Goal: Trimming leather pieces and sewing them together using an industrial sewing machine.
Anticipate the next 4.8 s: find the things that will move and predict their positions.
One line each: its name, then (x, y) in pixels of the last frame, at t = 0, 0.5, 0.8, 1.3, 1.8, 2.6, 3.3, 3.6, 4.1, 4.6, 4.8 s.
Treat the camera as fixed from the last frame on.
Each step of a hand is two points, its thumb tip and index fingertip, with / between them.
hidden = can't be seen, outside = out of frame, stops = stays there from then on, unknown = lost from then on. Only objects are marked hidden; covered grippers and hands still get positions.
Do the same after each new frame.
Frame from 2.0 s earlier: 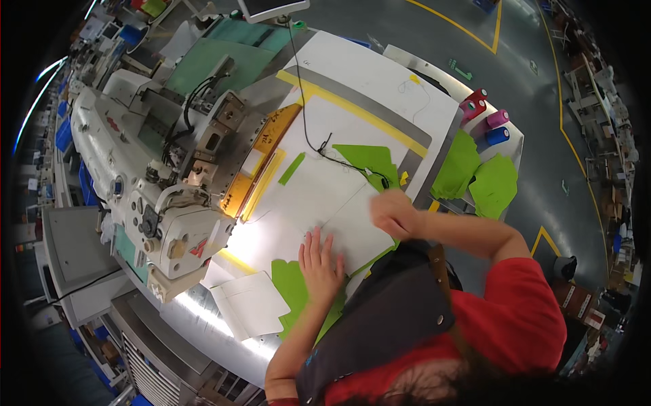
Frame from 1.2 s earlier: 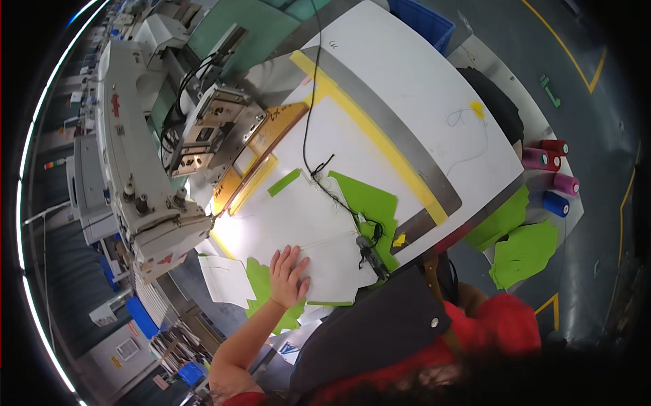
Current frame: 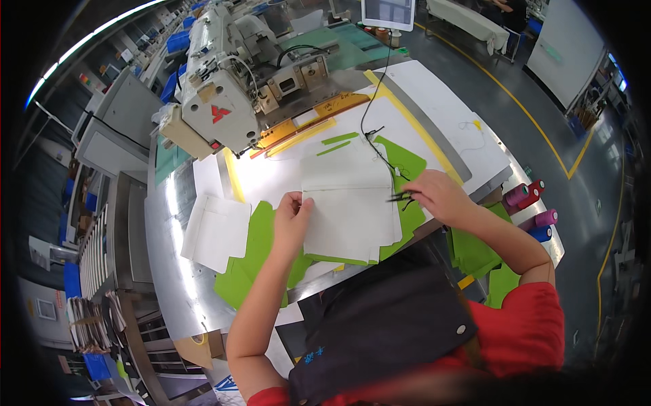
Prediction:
metal thread snips on a black cord: (401, 197) (400, 173) (386, 174) (360, 176) (332, 178) (332, 187) stops
stitched green leather piece with white backing: (347, 205) (321, 224) (261, 217) (269, 194) (332, 187) (330, 180) (329, 177) (331, 181) stops
stitched green leather piece with white backing: (343, 141) (343, 141) (353, 201) (369, 227) (373, 219) stops
left hand: (312, 200)/(310, 197) (284, 216)/(294, 213) (218, 219)/(229, 209) (224, 198)/(236, 189) (307, 192)/(316, 187) (307, 196)/(322, 196) (316, 202)/(327, 205) (317, 202)/(327, 204) (314, 202)/(324, 203) (320, 207)/(319, 199) (318, 209)/(315, 197)
right hand: (415, 203)/(407, 198) (390, 177)/(395, 178) (342, 146)/(348, 136) (363, 190)/(365, 178) (332, 183)/(338, 172) (332, 196)/(339, 183) (327, 198)/(337, 189) (328, 201)/(335, 189) (334, 200)/(339, 186) stops

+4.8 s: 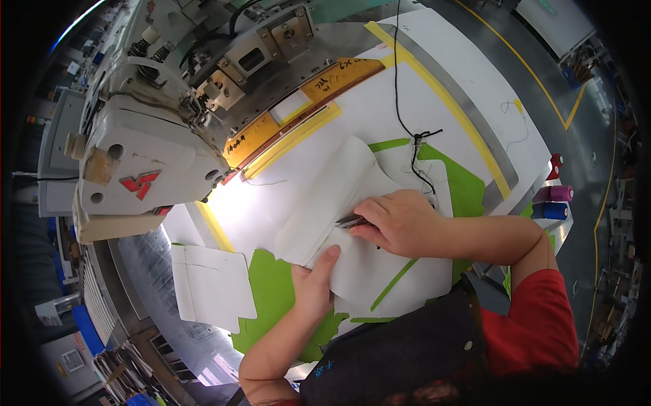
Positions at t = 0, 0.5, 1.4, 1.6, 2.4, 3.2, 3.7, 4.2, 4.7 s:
metal thread snips on a black cord: (352, 220) (347, 224) (346, 228) (349, 224) (348, 224) (353, 218) (353, 218) (386, 170) (402, 148)
stitched green leather piece with white backing: (347, 221) (345, 224) (347, 229) (348, 229) (348, 231) (347, 234) (348, 233) (348, 237) (364, 218)
left hand: (335, 247)/(325, 224) (335, 249)/(327, 227) (334, 253)/(327, 230) (332, 255)/(323, 229) (332, 257)/(325, 234) (330, 260)/(323, 236) (333, 260)/(328, 239) (325, 261)/(319, 236) (320, 236)/(329, 239)
right hand: (356, 233)/(362, 214) (350, 235)/(356, 217) (352, 241)/(361, 224) (352, 238)/(360, 219) (352, 238)/(360, 220) (359, 229)/(367, 213) (357, 229)/(365, 213) (361, 191)/(368, 159) (382, 156)/(393, 137)

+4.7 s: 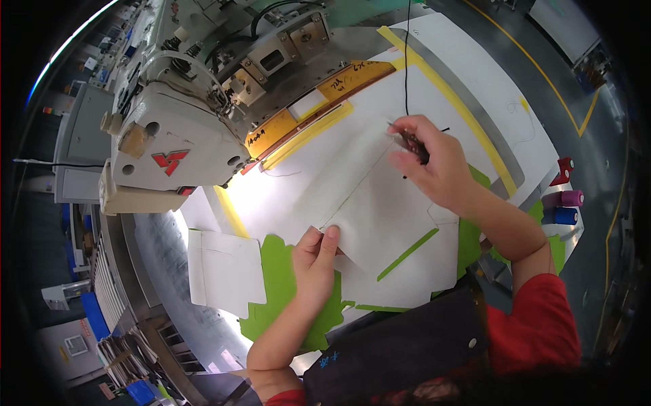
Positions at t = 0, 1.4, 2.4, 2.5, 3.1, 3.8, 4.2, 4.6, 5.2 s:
metal thread snips on a black cord: (409, 143) (354, 233) (355, 233) stops
left hand: (330, 224)/(339, 229) (347, 237)/(353, 240) (348, 239)/(353, 237) (348, 238)/(353, 236) (347, 241)/(352, 235) (345, 241)/(350, 232) (347, 242)/(353, 231) (349, 244)/(354, 232) (347, 243)/(355, 227)
right hand: (390, 150)/(400, 133) (362, 243)/(364, 223) (362, 246)/(366, 225) (362, 245)/(366, 225) (360, 246)/(364, 229) (359, 249)/(363, 232) stops

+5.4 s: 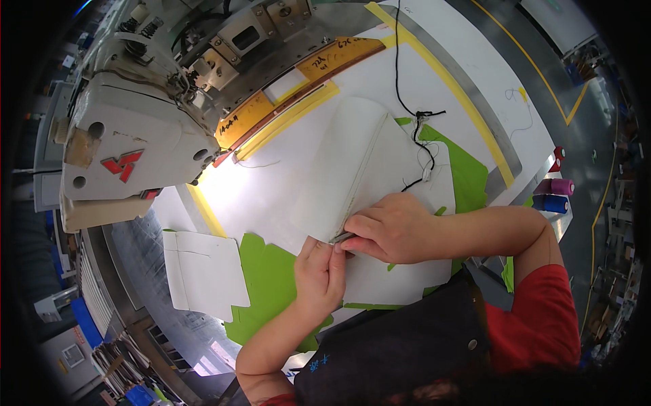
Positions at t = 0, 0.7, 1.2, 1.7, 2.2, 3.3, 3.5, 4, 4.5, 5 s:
metal thread snips on a black cord: (345, 236) (343, 235) (343, 231) (345, 229) (342, 234) (390, 208) (368, 202) (363, 201) (362, 212) (361, 213)
stitched green leather piece with white backing: (360, 193) (359, 194) (358, 194) (359, 194) (360, 194) (368, 238) (372, 238) (371, 240) (371, 244) (370, 245)
left hand: (336, 242)/(345, 225) (335, 241)/(343, 227) (335, 240)/(340, 235) (333, 237)/(338, 236) (329, 236)/(332, 240) (348, 213)/(341, 205) (352, 217)/(350, 208) (352, 223)/(353, 216) (352, 228)/(352, 223) (353, 233)/(352, 221)
right hand: (345, 250)/(352, 226) (347, 249)/(349, 226) (347, 243)/(352, 227) (349, 245)/(353, 225) (345, 248)/(352, 228) (380, 217)/(386, 182) (374, 217)/(377, 192) (371, 217)/(373, 192) (363, 226)/(375, 206) (365, 226)/(378, 209)

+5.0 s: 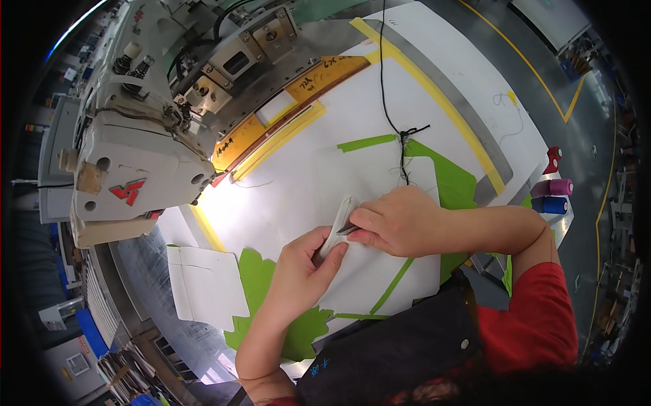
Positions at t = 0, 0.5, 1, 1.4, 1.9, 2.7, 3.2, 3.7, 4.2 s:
metal thread snips on a black cord: (350, 227) (354, 218) (351, 216) (349, 229) (350, 217) (348, 219) (367, 192) (353, 217) (358, 208)
left hand: (342, 247)/(343, 235) (339, 244)/(338, 218) (340, 247)/(343, 229) (343, 240)/(345, 223) (340, 238)/(342, 221) (339, 241)/(342, 228) (338, 242)/(344, 219) stops
right hand: (354, 240)/(366, 223) (361, 231)/(364, 212) (357, 229)/(362, 211) (354, 237)/(361, 220) (358, 230)/(363, 213) (354, 232)/(361, 215) (359, 213)/(367, 202) (358, 230)/(363, 210) (354, 223)/(359, 205)

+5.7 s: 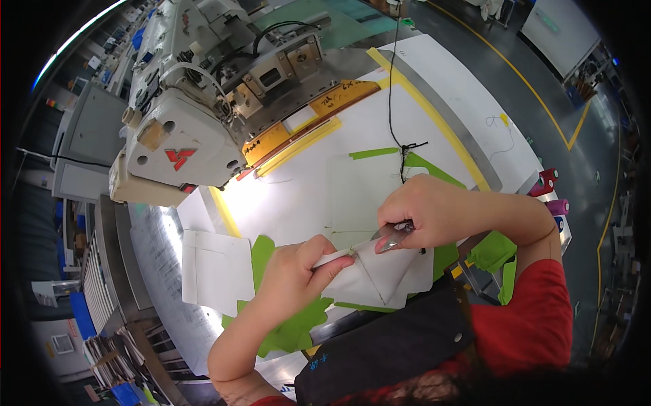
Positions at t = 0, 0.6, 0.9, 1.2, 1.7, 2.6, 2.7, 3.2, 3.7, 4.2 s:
metal thread snips on a black cord: (393, 234) (375, 242) (389, 247) (397, 259) (380, 271) (405, 230) (404, 230) (398, 269) (373, 271) (369, 265)
stitched green leather piece with white backing: (376, 265) (376, 269) (378, 274) (378, 282) (368, 283) (367, 265) (368, 267) (366, 266) (366, 272) (371, 272)
left hand: (349, 263)/(326, 260) (354, 259)/(342, 248) (357, 270)/(345, 267) (354, 276)/(348, 274) (335, 263)/(334, 261) (354, 267)/(346, 255) (358, 269)/(348, 259) (348, 263)/(344, 262) (351, 269)/(346, 266) (354, 270)/(349, 267)
right hand: (384, 255)/(395, 234) (379, 251)/(375, 238) (387, 259)/(381, 250) (399, 259)/(387, 259) (381, 255)/(366, 255) (386, 249)/(387, 243) (385, 251)/(387, 245) (389, 254)/(383, 249) (388, 277)/(386, 253) (388, 263)/(395, 246)

